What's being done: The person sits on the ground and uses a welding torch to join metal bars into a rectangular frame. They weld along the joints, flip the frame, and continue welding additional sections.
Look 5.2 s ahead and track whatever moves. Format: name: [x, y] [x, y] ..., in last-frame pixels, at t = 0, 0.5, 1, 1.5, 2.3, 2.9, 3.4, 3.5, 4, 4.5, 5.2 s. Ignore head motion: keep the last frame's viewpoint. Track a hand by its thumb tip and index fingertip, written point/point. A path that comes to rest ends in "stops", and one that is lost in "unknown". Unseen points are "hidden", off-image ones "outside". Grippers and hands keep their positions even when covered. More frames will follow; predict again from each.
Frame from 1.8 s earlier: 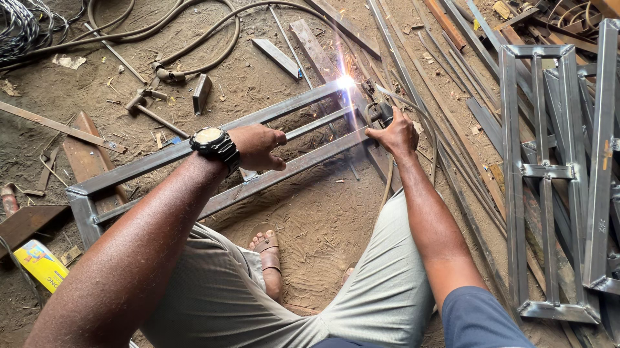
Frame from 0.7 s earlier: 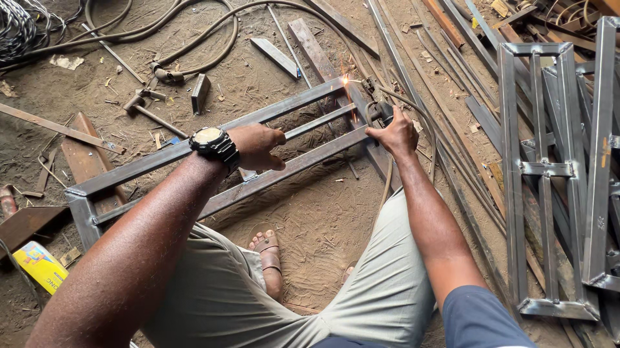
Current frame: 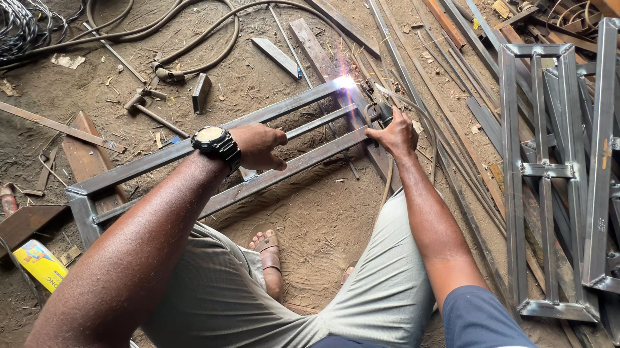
welding electrode holder with cable: [378, 111] [377, 111] [378, 112] [377, 112] [377, 112] [375, 113] [376, 114] [382, 110] [403, 130] [399, 126] [396, 127]
right hand: [364, 131]/[396, 105] [364, 132]/[395, 105] [364, 133]/[395, 105] [364, 133]/[395, 106] [364, 133]/[395, 105] [362, 133]/[394, 106] [363, 131]/[395, 103] [365, 129]/[400, 98] [390, 151]/[418, 129] [384, 146]/[409, 131] [382, 147]/[409, 131]

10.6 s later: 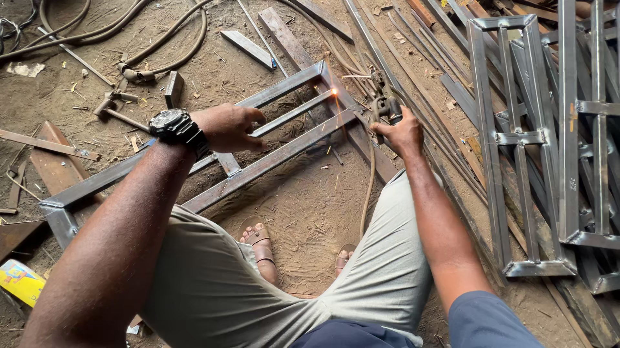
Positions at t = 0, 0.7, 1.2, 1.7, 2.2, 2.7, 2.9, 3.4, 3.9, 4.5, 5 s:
welding electrode holder with cable: [386, 104] [398, 138] [388, 135] stops
left hand: [266, 148]/[262, 121] [291, 134]/[292, 104] [289, 133]/[284, 106] [288, 131]/[288, 103] stops
right hand: [373, 126]/[393, 117] [382, 154]/[403, 149] [374, 152]/[394, 142] [373, 152]/[394, 138] [372, 154]/[393, 139] [371, 153]/[393, 136] [371, 155]/[392, 138] [373, 151]/[394, 137] [373, 153]/[404, 132] [373, 152]/[402, 133] [373, 154]/[399, 136]

